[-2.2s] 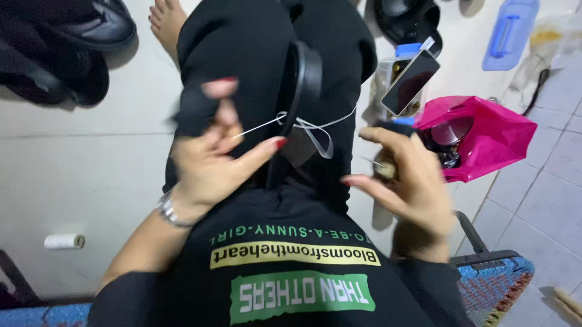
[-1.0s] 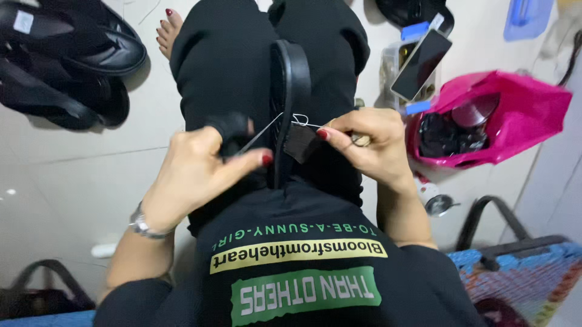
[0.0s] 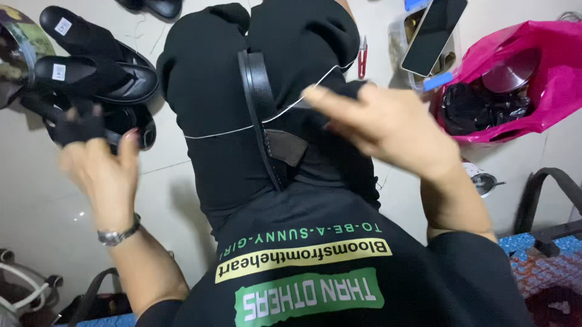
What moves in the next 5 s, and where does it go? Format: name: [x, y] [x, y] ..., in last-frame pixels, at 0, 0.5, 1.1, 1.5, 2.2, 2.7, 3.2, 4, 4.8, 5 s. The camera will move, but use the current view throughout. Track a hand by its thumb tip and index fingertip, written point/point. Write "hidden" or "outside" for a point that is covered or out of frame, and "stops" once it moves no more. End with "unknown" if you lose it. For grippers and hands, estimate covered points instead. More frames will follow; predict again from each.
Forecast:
black flip-flop sandal: [265, 116] [259, 116] [262, 117] [260, 110] [263, 116] [263, 116] [263, 116] [260, 36] [278, 92] [278, 92]
wooden-handled sewing awl: [338, 116] [309, 112] [284, 115] [274, 115] [351, 109] [453, 65] [345, 95] [257, 79] [450, 77] hidden
white stitching thread: [266, 122] [265, 121] [241, 141] [242, 129] [254, 116] [248, 123] [262, 123] [227, 188] [326, 153] [326, 153]
left hand: [136, 143]/[110, 142] [259, 146]/[232, 63] [223, 189]/[225, 183] [273, 139]/[235, 134] [237, 148]/[198, 119] [81, 133]/[61, 130] [241, 185]/[246, 149] [283, 150]/[269, 148] [179, 127]/[150, 98] [150, 135]/[175, 126]
right hand: [341, 118]/[314, 92] [309, 113]/[273, 109] [290, 115]/[291, 111] [301, 115]/[280, 109] [333, 111]/[317, 109] [423, 50]/[427, 26] [312, 121]/[311, 118] [245, 75]/[243, 18] [430, 77]/[449, 71] unknown

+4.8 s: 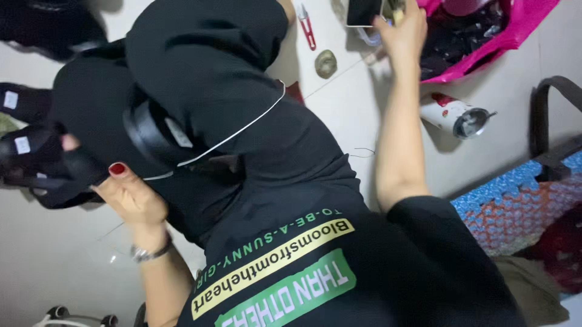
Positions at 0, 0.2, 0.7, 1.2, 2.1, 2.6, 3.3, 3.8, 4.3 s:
black flip-flop sandal: [166, 141] [166, 141] [166, 141] [166, 141] [166, 141] [166, 141] [166, 141] [115, 133] [109, 132]
wooden-handled sewing awl: [397, 13] hidden hidden hidden [241, 108] [313, 71] [230, 107] [219, 107] [184, 129]
white stitching thread: [189, 163] [189, 163] [189, 163] [189, 163] [192, 113] [193, 106] [179, 141] stops
left hand: [111, 170]/[68, 152] [109, 181]/[127, 165] [118, 138]/[77, 111] [106, 133]/[64, 111] [185, 155]/[145, 143] unknown

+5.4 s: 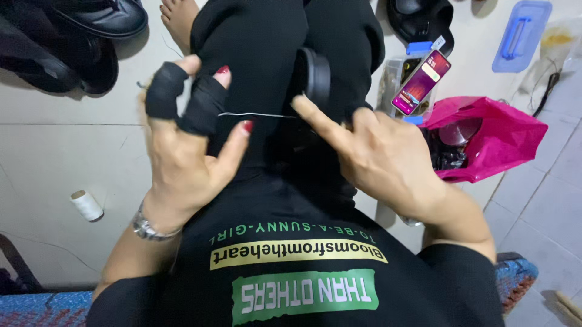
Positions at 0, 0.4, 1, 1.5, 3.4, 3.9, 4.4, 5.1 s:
black flip-flop sandal: [311, 91] [311, 91] [300, 95] [303, 95] [293, 110] [305, 104] [311, 105] [309, 108]
wooden-handled sewing awl: [321, 108] [319, 107] [364, 150] [352, 149] hidden [359, 121] [359, 119] [325, 117]
white stitching thread: [273, 115] [283, 114] [284, 113] [308, 119] [287, 124] [312, 122] [312, 122] [292, 122]
left hand: [243, 118]/[224, 74] [245, 143]/[256, 128] [295, 129]/[269, 93] [295, 141]/[282, 96] [8, 95]/[11, 122] [296, 141]/[303, 48] [304, 138]/[308, 56] [277, 129]/[278, 115]
right hand: [351, 133]/[301, 101] [321, 112]/[322, 97] [387, 181]/[368, 147] [330, 134]/[329, 128] [412, 86]/[425, 60] [348, 131]/[328, 109] [355, 132]/[327, 107] [329, 125]/[333, 115]

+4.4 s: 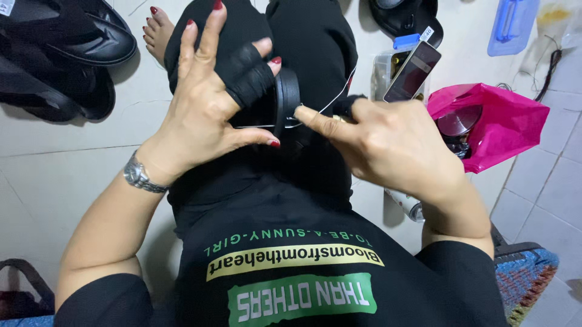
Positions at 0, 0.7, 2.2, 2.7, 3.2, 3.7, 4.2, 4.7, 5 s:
black flip-flop sandal: [287, 109] [279, 113] [279, 113] [279, 113] [283, 73] [282, 99] [282, 99] [286, 106] [278, 104]
wooden-handled sewing awl: [335, 119] [303, 119] [520, 96] [364, 112] [306, 90] [358, 122] [332, 119] [325, 131] [308, 129]
white stitching thread: [289, 126] [270, 128] [283, 128] [284, 133] [273, 131] [288, 116] [288, 128] [288, 128] [268, 127]
left hand: [282, 143]/[277, 62] [255, 136]/[255, 123] [83, 93]/[66, 74] [263, 154]/[254, 111] [272, 156]/[248, 156] [223, 130]/[214, 115] [266, 145]/[247, 44] [282, 137]/[278, 63] [267, 137]/[249, 99]
right hand: [333, 131]/[301, 110] [308, 127]/[310, 117] [496, 70]/[520, 57] [346, 129]/[336, 129] [267, 90]/[294, 35] [318, 115]/[327, 66] [325, 121]/[298, 109] [328, 136]/[296, 118] [306, 136]/[301, 112]

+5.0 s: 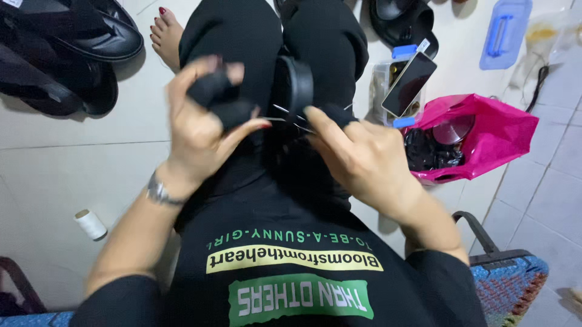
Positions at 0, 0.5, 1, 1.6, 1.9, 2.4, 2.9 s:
black flip-flop sandal: [295, 98] [295, 98] [295, 98] [295, 98] [283, 99] [283, 113] [283, 113]
wooden-handled sewing awl: [314, 124] [312, 116] [301, 116] [352, 149] [339, 161] [384, 153] [330, 153]
white stitching thread: [277, 119] [271, 127] [272, 118] [294, 116] [294, 138] [289, 134] [287, 135]
left hand: [273, 131]/[257, 93] [233, 156]/[233, 148] [276, 137]/[257, 136] [270, 148]/[239, 86] [277, 110]/[289, 101] [252, 132]/[248, 113] [271, 160]/[254, 152]
right hand: [311, 132]/[308, 108] [322, 120]/[319, 115] [315, 125]/[307, 114] [313, 157]/[350, 126] [336, 143]/[324, 141] [373, 137]/[374, 136] [307, 151]/[306, 125]

